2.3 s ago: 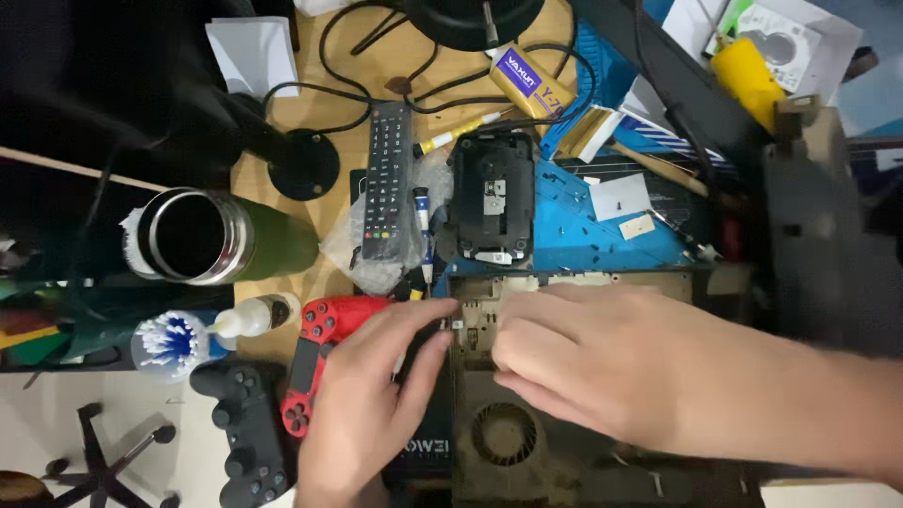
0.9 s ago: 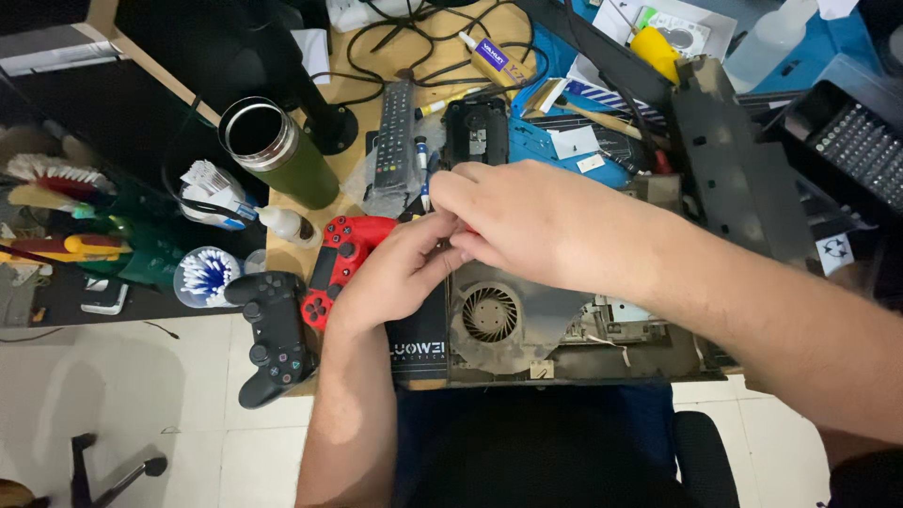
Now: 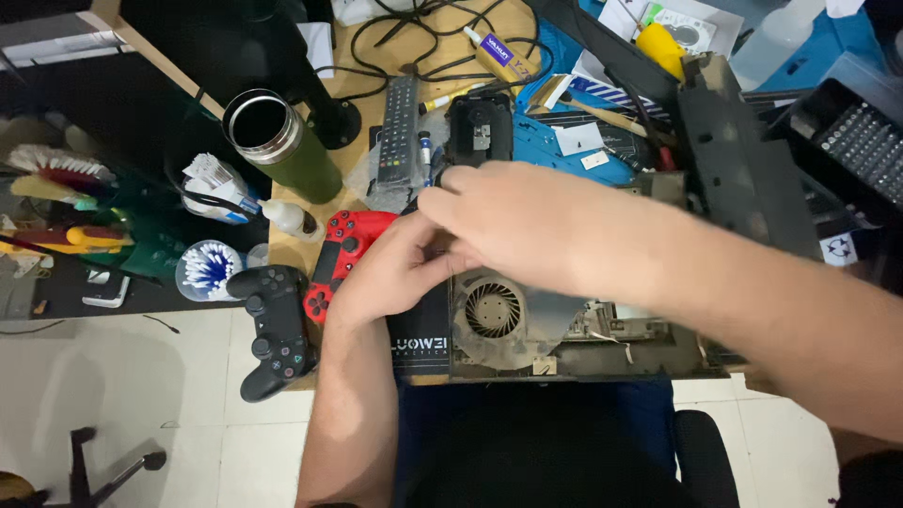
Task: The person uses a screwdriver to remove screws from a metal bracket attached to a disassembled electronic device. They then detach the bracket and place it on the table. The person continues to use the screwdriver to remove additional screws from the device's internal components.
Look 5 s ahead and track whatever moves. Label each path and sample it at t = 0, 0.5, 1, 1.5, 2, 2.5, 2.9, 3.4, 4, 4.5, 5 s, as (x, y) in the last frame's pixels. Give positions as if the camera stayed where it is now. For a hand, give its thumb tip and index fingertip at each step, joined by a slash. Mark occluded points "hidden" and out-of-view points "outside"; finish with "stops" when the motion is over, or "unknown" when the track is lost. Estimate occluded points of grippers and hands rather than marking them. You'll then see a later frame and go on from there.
red and yellow screwdriver: hidden hidden hidden hidden hidden (447, 194) (479, 195) (526, 196) (596, 198) (588, 194) (547, 211)
left hand: (474, 255)/(472, 235) (480, 247)/(477, 227) (466, 235)/(464, 225) (488, 249)/(473, 220) (479, 248)/(473, 228) (477, 255)/(472, 227) (476, 250)/(467, 222) (473, 248)/(476, 232) (485, 253)/(482, 225) (458, 229)/(461, 206) (441, 214)/(449, 195)
right hand: (460, 244)/(459, 233) (464, 246)/(461, 213) (456, 243)/(456, 204) (457, 228)/(453, 212) (456, 241)/(456, 218) (446, 244)/(446, 227) (444, 235)/(454, 213) (457, 245)/(438, 227) (587, 181)/(594, 160) (580, 183)/(592, 159) (539, 206)/(538, 159)

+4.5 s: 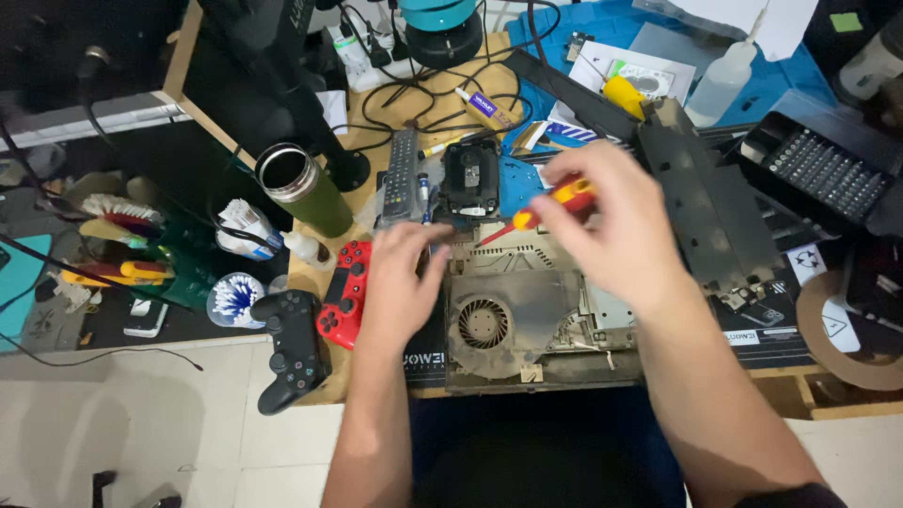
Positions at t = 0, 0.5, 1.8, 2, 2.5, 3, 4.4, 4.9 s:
red and yellow screwdriver: (545, 210) (517, 228) (639, 166) (652, 175) (612, 200) (678, 210) (722, 356) (729, 383)
console internal assembly with fan and metal plate: (546, 294) (546, 294) (546, 294) (546, 294) (546, 294) (546, 294) (564, 301) (566, 302)
left hand: (447, 249)/(450, 230) (433, 238)/(440, 222) (541, 224)/(541, 212) (543, 237)/(540, 230) (545, 243)/(546, 236) (503, 197)/(508, 171) (563, 348)/(516, 270) (565, 345)/(519, 273)
right hand: (537, 202)/(545, 182) (510, 224)/(507, 186) (652, 145)/(674, 111) (656, 154)/(675, 123) (616, 183)/(630, 146) (691, 172)/(705, 152) (691, 339)/(691, 311) (689, 343)/(680, 308)

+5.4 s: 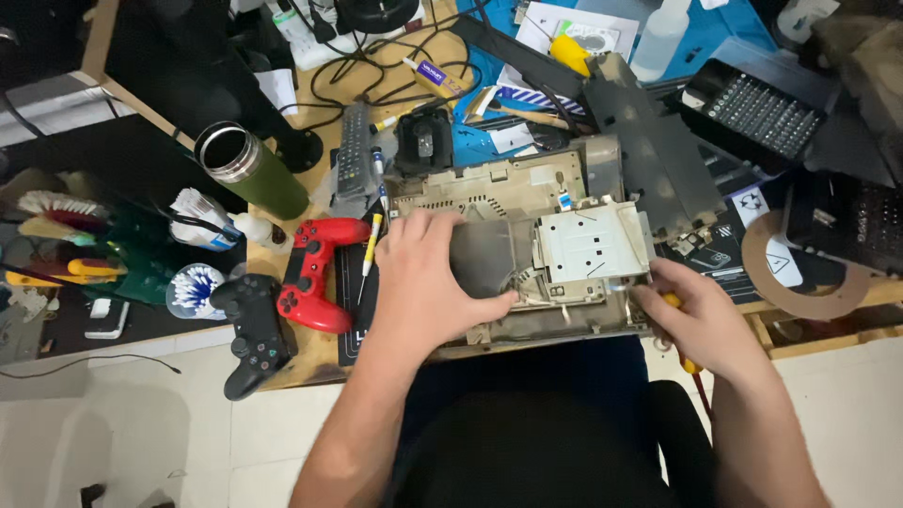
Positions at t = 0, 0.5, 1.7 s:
red and yellow screwdriver: (683, 339) (681, 345) (678, 306)
console internal assembly with fan and metal plate: (516, 243) (518, 247) (486, 228)
left hand: (513, 297)/(463, 225) (512, 290)/(470, 216) (482, 288)/(425, 211)
right hand: (640, 291)/(635, 295) (641, 299)/(625, 281) (642, 288)/(638, 266)

